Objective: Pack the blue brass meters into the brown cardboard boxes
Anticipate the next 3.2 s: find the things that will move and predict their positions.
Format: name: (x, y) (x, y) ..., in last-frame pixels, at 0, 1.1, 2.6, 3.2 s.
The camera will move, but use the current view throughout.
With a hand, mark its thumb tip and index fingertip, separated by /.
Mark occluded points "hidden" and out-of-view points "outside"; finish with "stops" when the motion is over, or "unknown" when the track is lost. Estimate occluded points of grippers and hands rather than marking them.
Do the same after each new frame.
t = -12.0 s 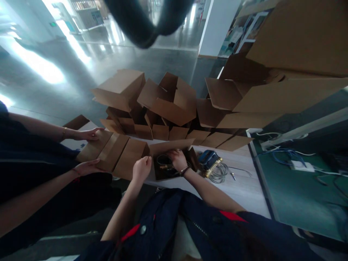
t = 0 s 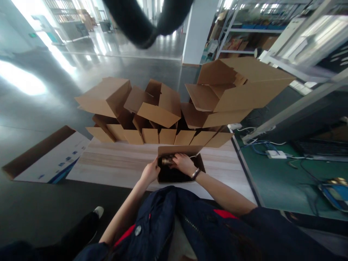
blue brass meter with cable: (172, 165) hidden (185, 164) (185, 164)
brown cardboard box: (180, 165) (172, 161) (182, 164) (183, 163)
left hand: (157, 168)/(158, 157) (160, 161)/(160, 161) (172, 159)/(165, 155) (169, 163)/(159, 153)

